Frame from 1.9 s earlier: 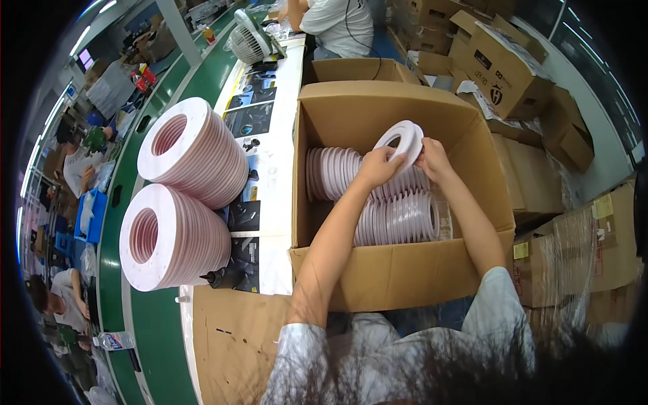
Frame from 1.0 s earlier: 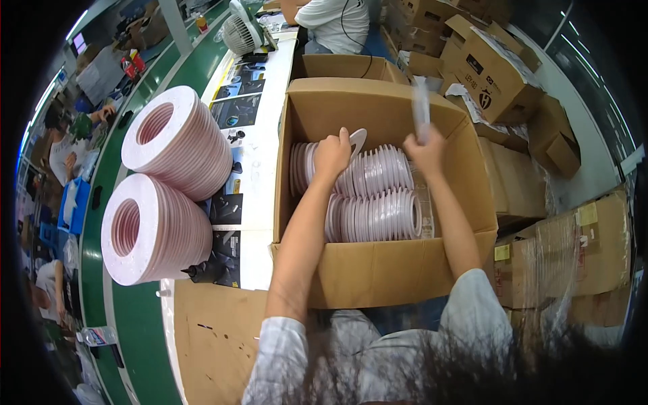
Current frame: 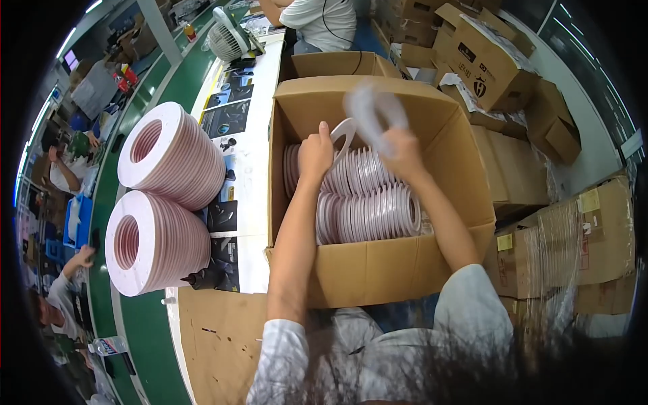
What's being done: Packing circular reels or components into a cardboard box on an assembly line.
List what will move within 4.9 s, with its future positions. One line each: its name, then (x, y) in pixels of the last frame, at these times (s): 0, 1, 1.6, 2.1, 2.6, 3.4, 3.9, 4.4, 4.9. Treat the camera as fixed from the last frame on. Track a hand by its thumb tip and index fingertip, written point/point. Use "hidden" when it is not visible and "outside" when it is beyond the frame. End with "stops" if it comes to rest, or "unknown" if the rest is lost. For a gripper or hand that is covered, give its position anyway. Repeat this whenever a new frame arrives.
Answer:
pale pink plastic ring: (339, 143) (331, 107) (337, 112) (341, 127) (343, 133) (351, 142) (268, 94) (118, 244) (124, 233)
pale pink plastic ring: (377, 119) (384, 157) (369, 142) (374, 143) (361, 146) (351, 147) (270, 99) (123, 248) (128, 238)
left hand: (324, 126)/(326, 148) (337, 129)/(335, 142) (350, 134)/(338, 138) (359, 144)/(342, 144) (362, 141)/(339, 143) (309, 120)/(341, 136) (299, 129)/(334, 123) (305, 128)/(329, 128) (312, 126)/(331, 131)
right hand: (385, 148)/(387, 146) (387, 155)/(389, 155) (369, 157)/(374, 155) (373, 157)/(376, 155) (373, 159)/(376, 156) (378, 149)/(391, 121) (286, 147)/(293, 118) (158, 277)/(142, 244) (151, 267)/(142, 240)

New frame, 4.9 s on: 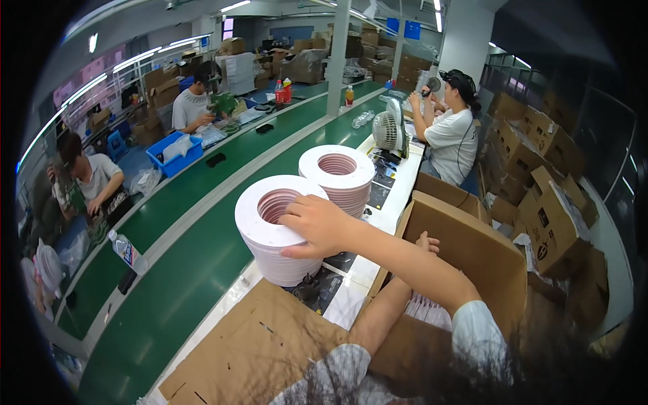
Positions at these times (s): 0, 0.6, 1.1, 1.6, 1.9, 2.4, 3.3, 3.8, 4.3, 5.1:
pale pink plastic ring: hidden hidden hidden hidden hidden hidden (454, 337) (458, 257) (452, 259) (426, 259)
pale pink plastic ring: hidden hidden hidden hidden hidden hidden (457, 339) (462, 258) (456, 261) (450, 256)
left hand: (423, 233)/(432, 243) (416, 235)/(429, 245) (417, 235)/(428, 248) (419, 235)/(430, 250) (426, 237)/(432, 254) (419, 240)/(425, 252) (419, 277)/(412, 275) (458, 281)/(455, 268) (451, 271)/(449, 269) (430, 240)/(423, 258)
right hand: (285, 248)/(290, 225) (316, 198)/(315, 180) (314, 197)/(317, 183) (321, 219)/(284, 190) (312, 252)/(273, 234) (317, 244)/(292, 213) (456, 319)/(453, 326) (473, 258)/(468, 252) (466, 257)/(461, 253) (466, 265)/(469, 261)

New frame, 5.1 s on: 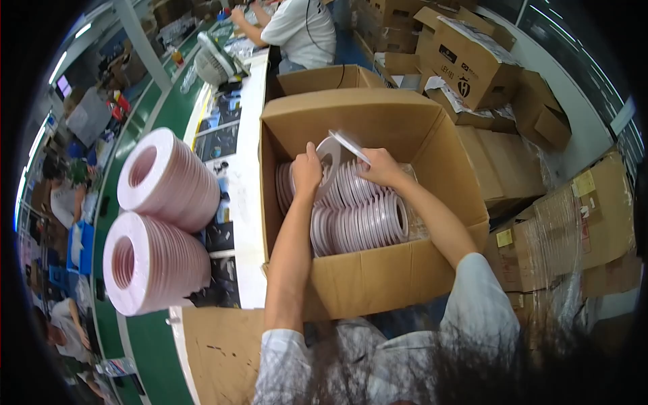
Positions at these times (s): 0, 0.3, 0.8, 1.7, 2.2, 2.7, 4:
pale pink plastic ring: (325, 165) (328, 166) (321, 157) (323, 163) (327, 162) (323, 159) (313, 115)
pale pink plastic ring: (350, 148) (355, 140) (354, 129) (346, 140) (350, 131) (347, 133) (357, 150)
left hand: (316, 144)/(322, 164) (309, 147)/(312, 168) (305, 142)/(311, 161) (301, 138)/(308, 151) (305, 140)/(315, 163) (303, 138)/(314, 161) (329, 143)/(323, 150)
right hand: (375, 149)/(377, 142) (370, 146)/(372, 143) (364, 149)/(371, 143) (362, 158)/(366, 147) (368, 146)/(373, 142) (365, 155)/(372, 155) (360, 163)/(367, 164)

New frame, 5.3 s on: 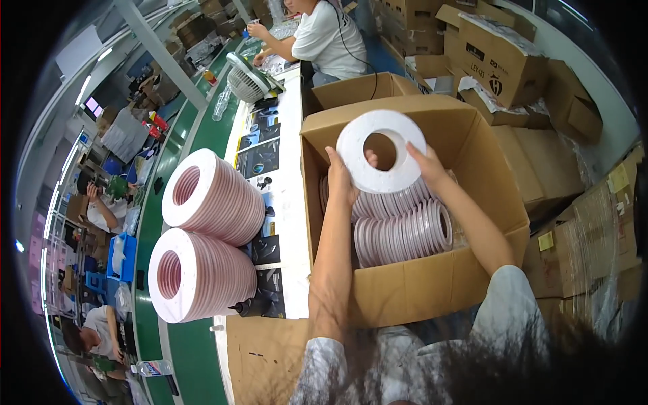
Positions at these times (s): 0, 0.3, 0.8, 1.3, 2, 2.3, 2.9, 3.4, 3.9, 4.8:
pale pink plastic ring: (381, 152) (383, 162) (335, 96) (185, 170) (181, 185) stops
pale pink plastic ring: (382, 155) (384, 165) (339, 99) (191, 172) hidden hidden hidden hidden hidden hidden
pale pink plastic ring: hidden hidden hidden hidden hidden hidden (448, 222) (453, 185) (408, 162) (379, 168)
pale pink plastic ring: hidden hidden hidden hidden hidden hidden (451, 221) (456, 187) (412, 165) (417, 132)
left hand: (327, 148)/(359, 148) (336, 147)/(367, 152) (336, 146)/(359, 145) (372, 153)/(377, 160) (380, 159)/(376, 161) (370, 188)/(368, 186) (380, 202)/(381, 199) (419, 182)/(411, 189) (420, 179)/(410, 179) (368, 153)/(370, 173)
right hand: (410, 144)/(407, 132) (405, 164)/(415, 135) (350, 154)/(348, 125) (216, 199)/(199, 175) (217, 186)/(195, 160) (396, 137)/(398, 141) (440, 206)/(442, 213) (463, 155)/(453, 165) (432, 145)/(420, 149) (424, 152)/(430, 148)

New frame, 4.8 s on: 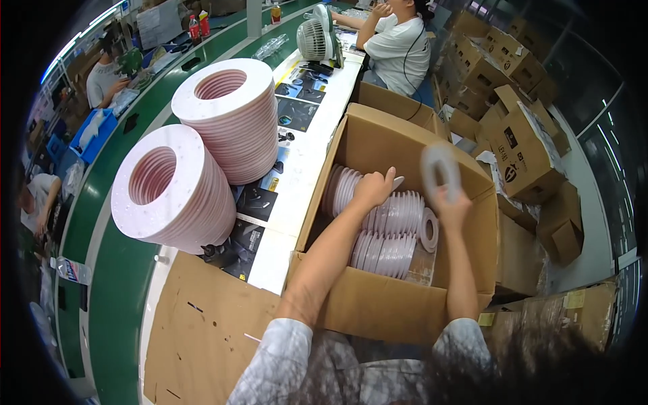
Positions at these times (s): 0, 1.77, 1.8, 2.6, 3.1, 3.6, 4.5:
pale pink plastic ring: (392, 186) (385, 166) (387, 161) (391, 188) (418, 180) (418, 189) (153, 154)
pale pink plastic ring: (440, 175) (424, 195) (423, 200) (412, 221) (413, 183) (417, 193) (158, 160)
left hand: (392, 168)/(380, 186) (391, 165)/(377, 180) (394, 165)/(380, 178) (411, 194)/(397, 192) (367, 149)/(397, 168) (406, 177)/(391, 157) (131, 159)/(122, 147)
right hand: (437, 194)/(443, 194) (423, 206)/(427, 207) (422, 208)/(426, 208) (411, 211)/(414, 212) (443, 188)/(435, 180) (436, 191)/(437, 182) (408, 210)/(399, 200)

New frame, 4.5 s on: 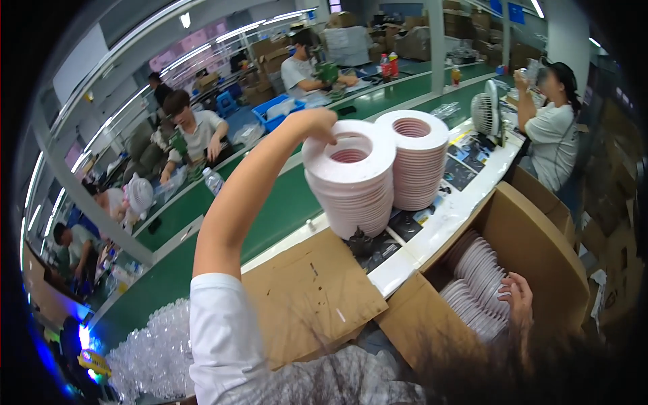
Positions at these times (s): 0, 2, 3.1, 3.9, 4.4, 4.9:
pale pink plastic ring: hidden (536, 339) (516, 261) (507, 256) (504, 255) (510, 253)
pale pink plastic ring: hidden (539, 341) (529, 278) (570, 264) (560, 259) (566, 263)
left hand: (330, 144)/(324, 133) (491, 300)/(492, 300) (518, 263)/(510, 273) (508, 247)/(497, 256) (502, 248)/(496, 252) (505, 249)/(502, 251)
right hand: (513, 283)/(510, 273) (541, 330)/(537, 334) (550, 279)/(539, 276) (555, 277)/(558, 278) (545, 277)/(547, 278) (547, 281)/(552, 283)

